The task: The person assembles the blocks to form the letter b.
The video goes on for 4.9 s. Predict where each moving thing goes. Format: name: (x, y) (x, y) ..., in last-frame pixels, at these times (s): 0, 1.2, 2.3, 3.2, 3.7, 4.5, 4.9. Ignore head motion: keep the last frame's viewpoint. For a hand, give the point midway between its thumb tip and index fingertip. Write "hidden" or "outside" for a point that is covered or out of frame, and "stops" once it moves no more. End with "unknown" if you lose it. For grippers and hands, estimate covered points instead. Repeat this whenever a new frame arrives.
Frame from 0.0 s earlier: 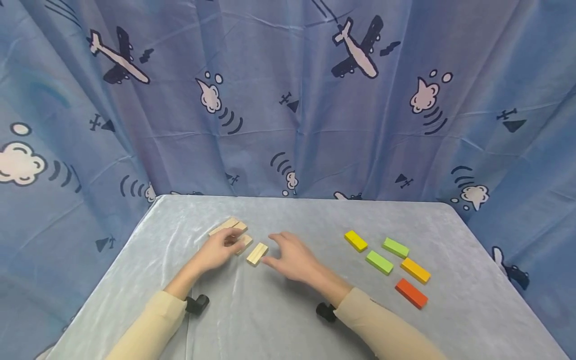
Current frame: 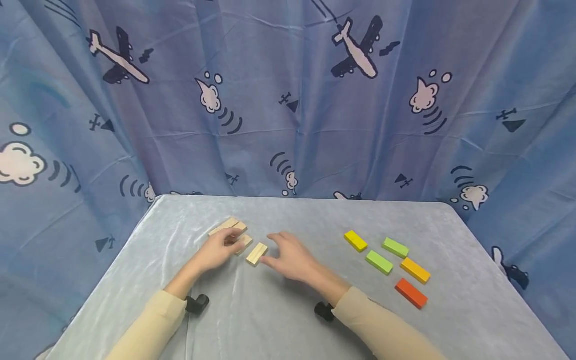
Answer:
plain wooden block: (257, 254) (261, 254) (300, 265) (307, 265) stops
plain wooden block: (242, 244) (244, 246) (245, 246) (251, 250) (269, 261) (295, 291) (296, 295)
left hand: (253, 236) (256, 242) (257, 243) (264, 250) (282, 262) (307, 294) (306, 297)
right hand: (274, 246) (271, 256) (310, 265) (320, 265) stops

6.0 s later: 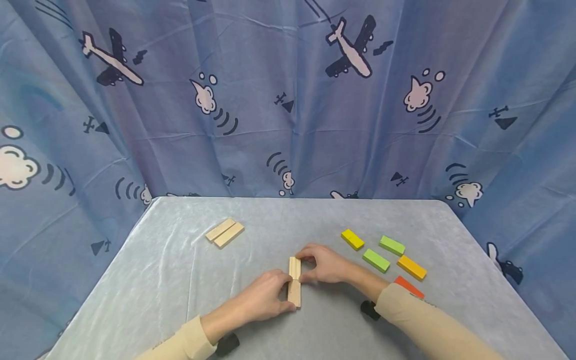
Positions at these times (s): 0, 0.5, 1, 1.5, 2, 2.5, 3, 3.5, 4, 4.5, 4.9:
plain wooden block: (229, 235) (229, 235) (229, 235) (229, 235) (229, 235) (229, 235) (229, 235) (234, 233) (238, 236) (245, 234) (252, 233)
left hand: (303, 295) (304, 297) (303, 300) (301, 291) (278, 261) (258, 239) (242, 229) (242, 233) (250, 237) (257, 233) (264, 232)

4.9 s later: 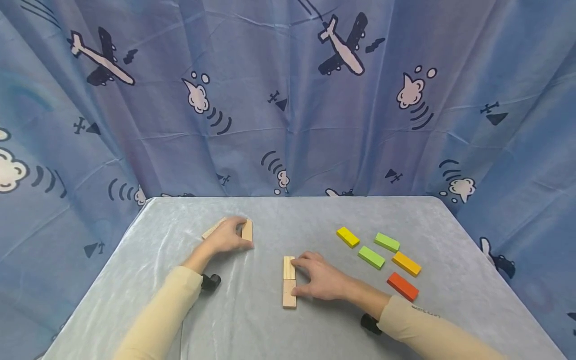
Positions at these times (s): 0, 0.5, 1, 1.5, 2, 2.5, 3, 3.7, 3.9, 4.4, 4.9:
plain wooden block: (247, 232) (266, 235) (275, 236) (284, 239) (288, 242) stops
left hand: (260, 232) (279, 235) (288, 235) (298, 239) (299, 240) (300, 240) (301, 240) (271, 231) (259, 227) (235, 218) (230, 224)

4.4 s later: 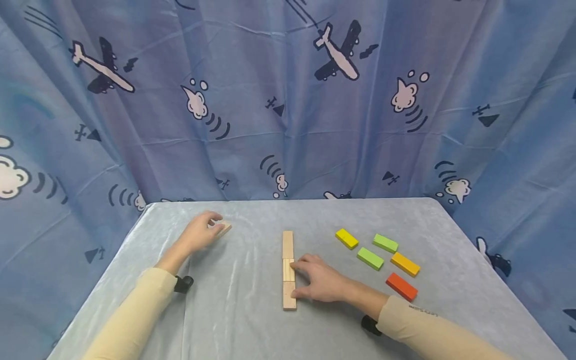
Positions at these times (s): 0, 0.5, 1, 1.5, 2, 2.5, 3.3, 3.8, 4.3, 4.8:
plain wooden block: (221, 230) (220, 231) (218, 234) (220, 232) (225, 231) (243, 225) (269, 218) (278, 215) (286, 216) (286, 220)
left hand: (234, 221) (229, 227) (229, 234) (232, 231) (238, 230) (255, 224) (281, 217) (288, 214) (296, 214) (300, 219)

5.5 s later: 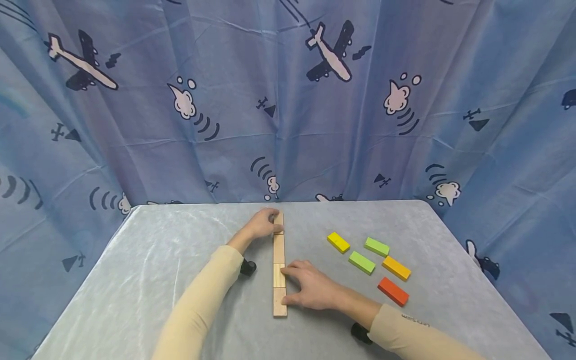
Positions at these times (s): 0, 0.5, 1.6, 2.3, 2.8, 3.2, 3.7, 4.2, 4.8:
light green block: (362, 262) (362, 262) (362, 262) (362, 262) (361, 264) (354, 259) (337, 247) (316, 245) (300, 244)
left hand: (290, 218) (291, 220) (291, 245) (290, 258) stops
right hand: (290, 285) (292, 284) (351, 274) (373, 264) (372, 265) (367, 259) (351, 247) (330, 245) (313, 243)

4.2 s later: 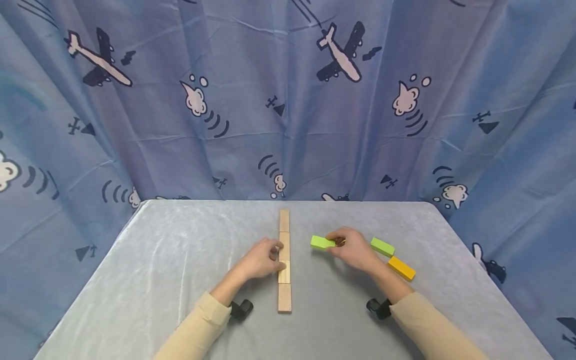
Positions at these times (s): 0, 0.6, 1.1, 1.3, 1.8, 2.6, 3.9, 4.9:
light green block: (323, 243) (306, 242) (301, 247) stops
yellow block: (342, 242) (342, 242) (342, 242) (342, 242) (342, 242) (342, 242) (341, 241) (325, 251)
right hand: (336, 243) (319, 242) (314, 247) (313, 247) (320, 243) (348, 238) (346, 241) (331, 251)

